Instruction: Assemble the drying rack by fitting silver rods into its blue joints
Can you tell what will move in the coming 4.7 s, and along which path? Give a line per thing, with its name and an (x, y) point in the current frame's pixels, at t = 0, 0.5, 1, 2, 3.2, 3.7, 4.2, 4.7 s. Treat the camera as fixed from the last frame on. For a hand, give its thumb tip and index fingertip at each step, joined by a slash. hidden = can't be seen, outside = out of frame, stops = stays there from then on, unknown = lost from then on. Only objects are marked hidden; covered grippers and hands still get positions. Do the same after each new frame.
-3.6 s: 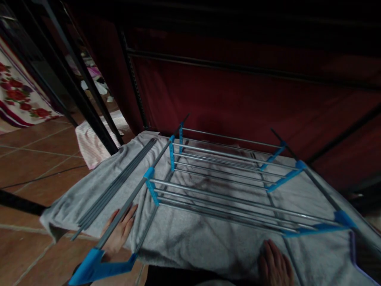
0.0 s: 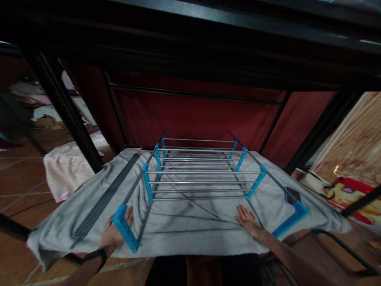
right hand: (238, 219)/(237, 209) (239, 221)/(238, 211) (238, 221)/(237, 212) (237, 220)/(237, 211) (238, 219)/(234, 207) (237, 220)/(235, 209) (238, 221)/(236, 211) (243, 228)/(237, 222)

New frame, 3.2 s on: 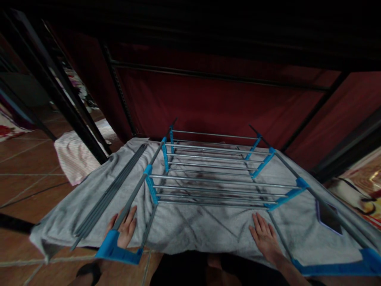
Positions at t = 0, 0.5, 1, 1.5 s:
right hand: (253, 231)/(249, 215) (252, 231)/(249, 217) (252, 232)/(250, 219) (258, 240)/(250, 232)

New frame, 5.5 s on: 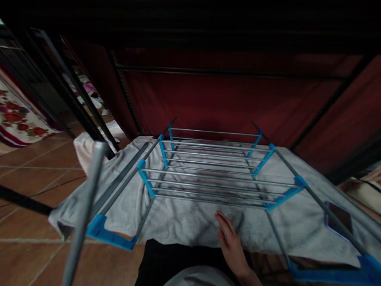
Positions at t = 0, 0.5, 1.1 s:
right hand: (219, 230)/(214, 216) (249, 227)/(245, 217) (259, 222)/(254, 223)

